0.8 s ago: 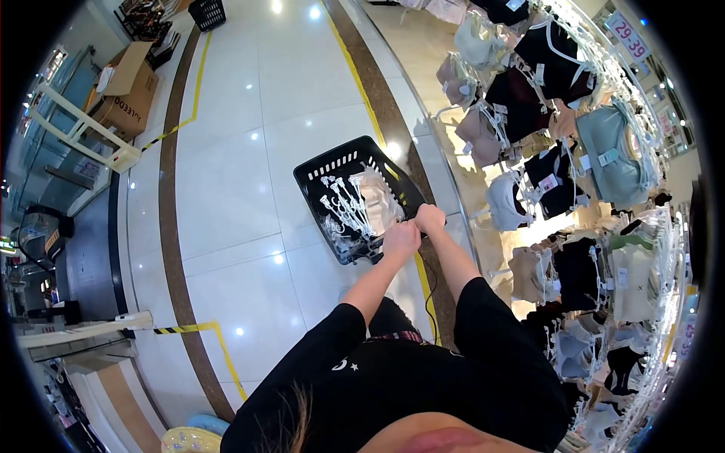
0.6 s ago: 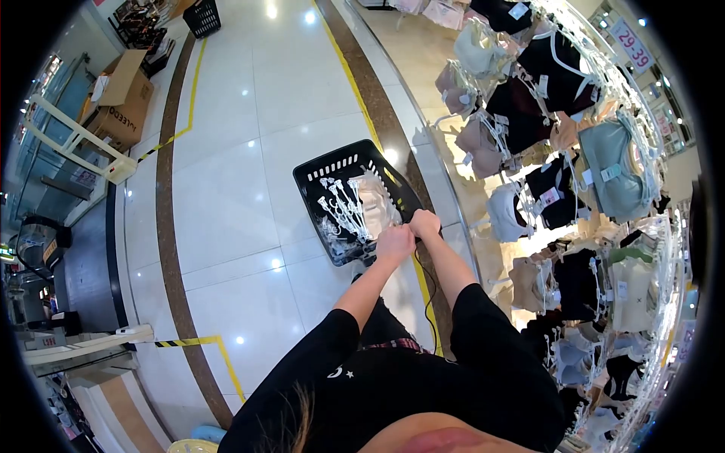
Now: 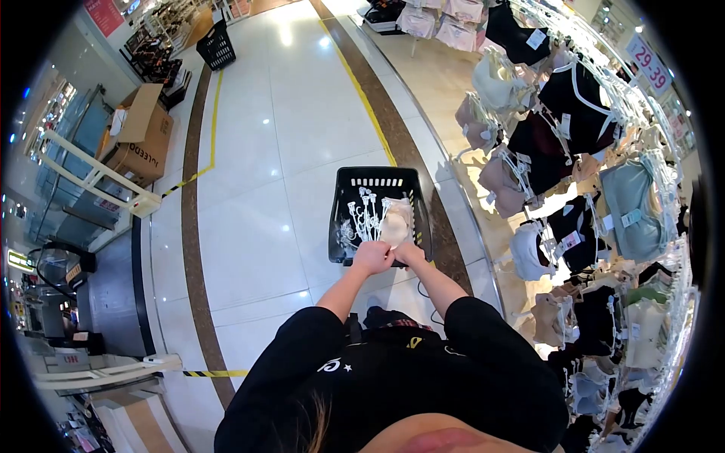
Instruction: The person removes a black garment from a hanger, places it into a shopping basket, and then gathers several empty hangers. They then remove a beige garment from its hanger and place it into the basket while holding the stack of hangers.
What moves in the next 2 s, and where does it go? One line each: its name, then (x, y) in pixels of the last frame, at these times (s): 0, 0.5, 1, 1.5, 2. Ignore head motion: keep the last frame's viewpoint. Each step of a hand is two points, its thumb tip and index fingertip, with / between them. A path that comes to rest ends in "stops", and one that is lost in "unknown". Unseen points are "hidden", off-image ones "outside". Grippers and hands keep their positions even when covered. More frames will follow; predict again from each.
black plastic shopping basket: (378, 215) (363, 182) (350, 167) (361, 147) (371, 132)
left hand: (392, 254)/(385, 255) (358, 210)/(351, 207) (343, 193)/(336, 191) (337, 166)/(337, 164) (342, 132)/(343, 130)
right hand: (388, 258)/(400, 258) (361, 215)/(367, 226) (352, 200)/(355, 210) (344, 177)/(344, 184) (339, 139)/(336, 146)

